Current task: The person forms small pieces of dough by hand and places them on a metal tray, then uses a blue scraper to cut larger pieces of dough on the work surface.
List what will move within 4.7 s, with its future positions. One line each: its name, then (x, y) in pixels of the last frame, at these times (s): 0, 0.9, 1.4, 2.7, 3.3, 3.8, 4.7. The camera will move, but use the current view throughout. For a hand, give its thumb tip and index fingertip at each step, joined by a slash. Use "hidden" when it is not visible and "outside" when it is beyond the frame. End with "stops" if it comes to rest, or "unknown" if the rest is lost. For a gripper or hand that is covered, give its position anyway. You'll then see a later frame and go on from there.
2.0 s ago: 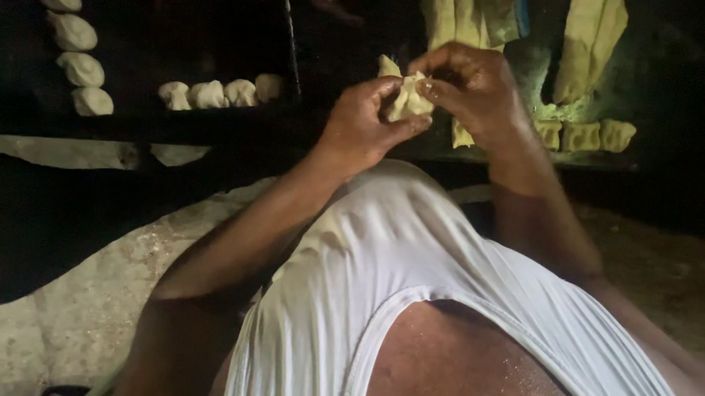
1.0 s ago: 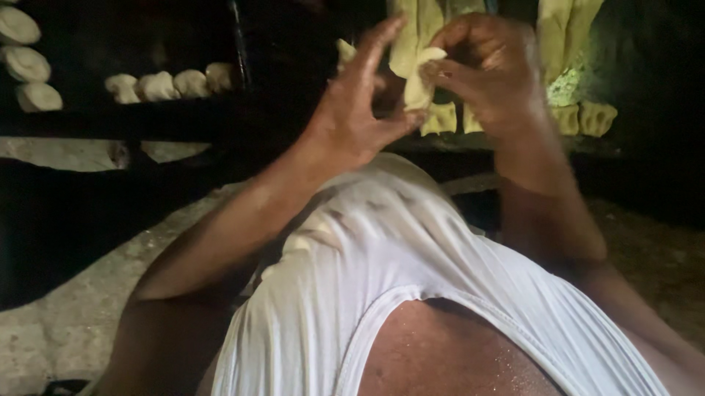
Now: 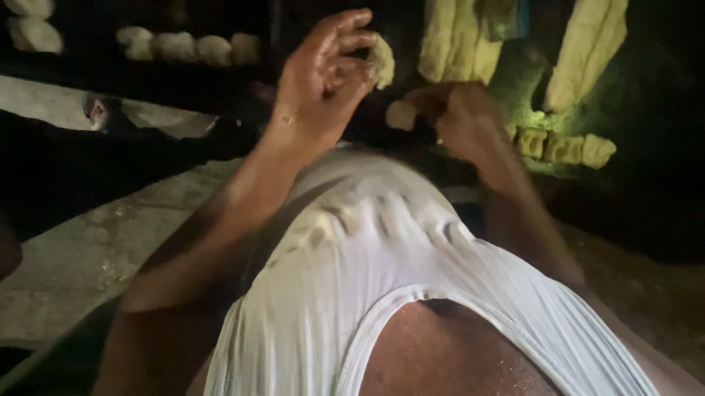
small dough piece: (401, 114) outside stops
small dough piece: (426, 127) (426, 127) (426, 127) (331, 14) (359, 42) (379, 58) (378, 68)
ragged dough scrap: (381, 63) (381, 63) (381, 63) hidden (379, 76) (352, 61) (273, 19)
left hand: (368, 75)/(363, 17) (283, 31)/(274, 2) outside (361, 39)/(346, 7) (366, 43)/(370, 31) (389, 65)/(402, 65) (393, 100)/(403, 85)
right hand: (430, 105)/(425, 90) (359, 54)/(360, 18) (464, 82)/(459, 66) (374, 80)/(368, 53) (409, 76)/(410, 53) (379, 80)/(402, 61) (407, 64)/(413, 63)

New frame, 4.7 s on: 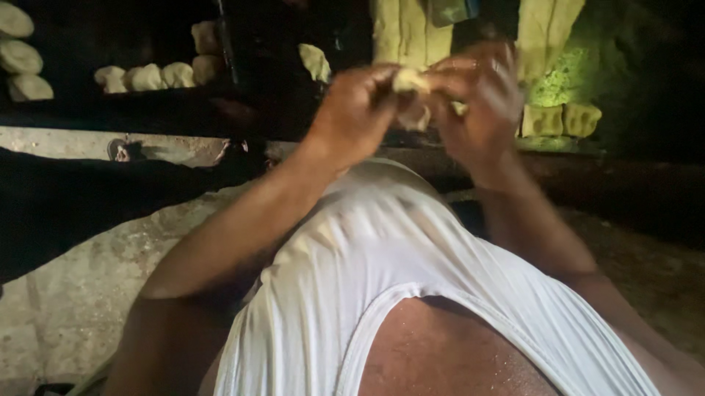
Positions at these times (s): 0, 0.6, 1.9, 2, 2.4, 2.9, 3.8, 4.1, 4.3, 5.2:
small dough piece: (411, 92) (382, 110) (251, 18) (233, 6) stops
small dough piece: (491, 133) (491, 133) (491, 133) (491, 133) (491, 133) (429, 122) (346, 81) (363, 64) (393, 83) (384, 73)
ragged dough scrap: (315, 62) (315, 62) (315, 62) (315, 62) (315, 62) (315, 62) (351, 64) hidden hidden hidden
left hand: (412, 113)/(420, 96) (377, 96)/(355, 30) unknown
right hand: (423, 78)/(430, 76) (412, 92)/(406, 79) (400, 82)/(397, 68) (415, 96)/(411, 86) (477, 108)/(476, 104) (434, 140)/(434, 130) (382, 71)/(391, 42) (386, 97)/(400, 74) (401, 100)/(411, 90) (390, 104)/(397, 81)

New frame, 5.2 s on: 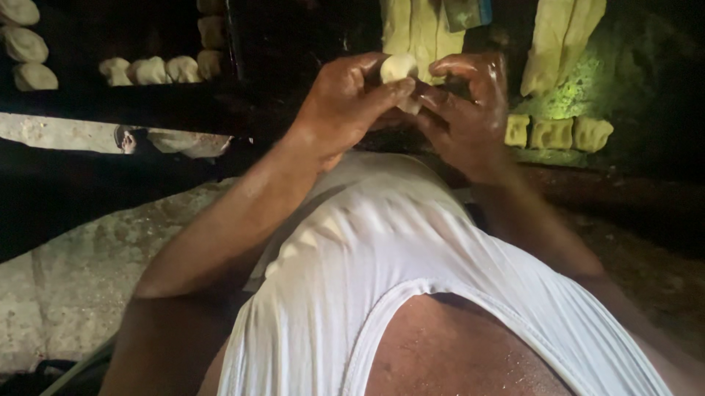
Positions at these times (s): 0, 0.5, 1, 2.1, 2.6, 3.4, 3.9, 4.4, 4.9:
small dough piece: (400, 75) (385, 91) (369, 86) hidden hidden hidden outside stops
small dough piece: (517, 131) (517, 131) (517, 131) (517, 131) (517, 131) (517, 131) (564, 74) (513, 63) (501, 56)
left hand: (401, 89)/(412, 76) (384, 93)/(391, 84) (372, 91)/(377, 81) (287, 38)/(271, 3) unknown
right hand: (401, 105)/(409, 82) (399, 109)/(412, 59) (394, 79)/(392, 53) outside (430, 82)/(425, 73) (588, 88)/(581, 72) (525, 109)/(525, 98) unknown

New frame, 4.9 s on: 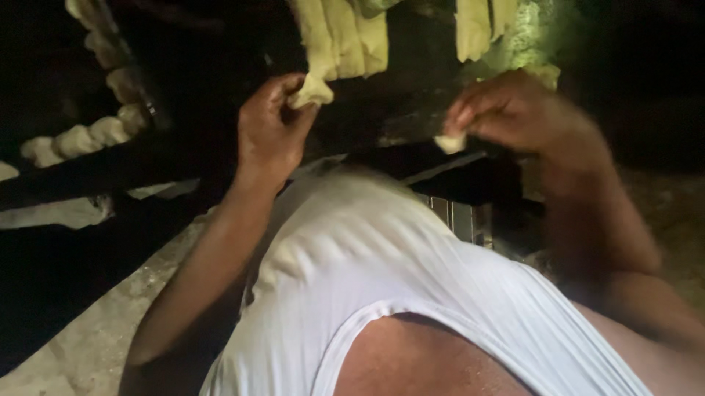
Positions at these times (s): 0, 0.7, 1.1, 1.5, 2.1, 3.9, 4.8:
small dough piece: (312, 92) (346, 92) (348, 97) (351, 95) (325, 82) hidden outside
small dough piece: (500, 95) (500, 95) (500, 95) (500, 95) (500, 95) (500, 95) (447, 107)
left hand: (313, 99)/(306, 76) (350, 103)/(350, 96) (333, 97)/(336, 80) (348, 114)/(323, 59) (323, 91)/(338, 78) (183, 130)/(156, 104) (351, 131)/(354, 98)
right hand: (466, 117)/(460, 114) (355, 95)/(360, 79) (358, 99)/(367, 90) (373, 73)/(378, 69) (349, 119)/(355, 93) outside (454, 119)/(458, 107)

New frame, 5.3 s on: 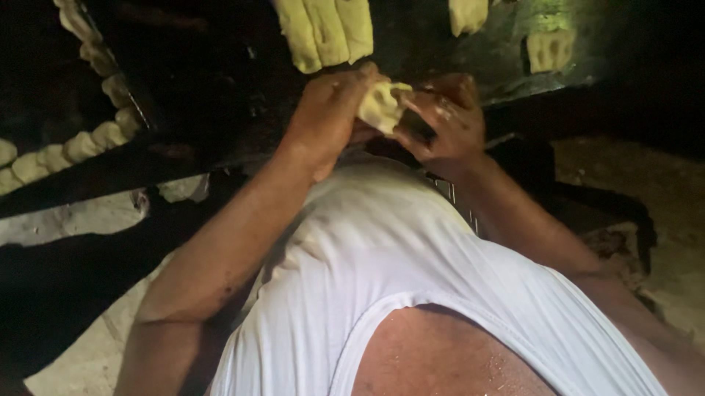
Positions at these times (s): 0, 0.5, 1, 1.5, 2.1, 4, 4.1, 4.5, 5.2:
small dough piece: (382, 106) (352, 93) (275, 94) (283, 83) (293, 104) hidden hidden hidden hidden
small dough piece: (550, 51) (550, 51) (550, 51) (550, 51) (550, 51) (550, 51) (574, 22) (508, 41) (308, 82)
tiny dough scrap: hidden hidden (372, 77) (323, 64) (268, 50) stops
left hand: (364, 76)/(380, 84) (362, 106)/(339, 104) (296, 94)/(280, 104) (306, 79)/(315, 52) (312, 81)/(259, 16) outside unknown
right hand: (389, 131)/(404, 94) (372, 90)/(369, 68) (357, 38)/(345, 34) (327, 95)/(326, 70) (327, 72)/(317, 48) (522, 58)/(519, 53) (601, 45)/(590, 38) (531, 53)/(541, 32) (375, 68)/(388, 36)

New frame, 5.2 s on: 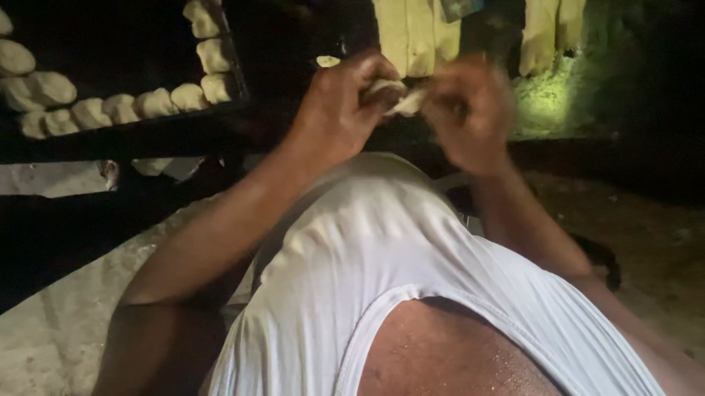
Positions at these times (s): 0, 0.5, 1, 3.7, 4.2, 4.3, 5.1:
small dough piece: (399, 97) (377, 85) (287, 51) hidden hidden hidden outside
tiny dough scrap: (327, 62) (338, 64) (348, 66) hidden hidden hidden hidden
blue-handled dough scraper: (460, 9) (460, 9) (460, 9) (460, 9) (460, 9) outside outside
left hand: (396, 89)/(390, 74) (385, 96)/(394, 88) (306, 57)/(303, 29) outside outside outside (367, 65)/(363, 39)
right hand: (415, 92)/(433, 66) (407, 64)/(416, 54) (357, 53)/(357, 54) (392, 67)/(389, 61) (433, 56)/(435, 35) (439, 7)/outside outside

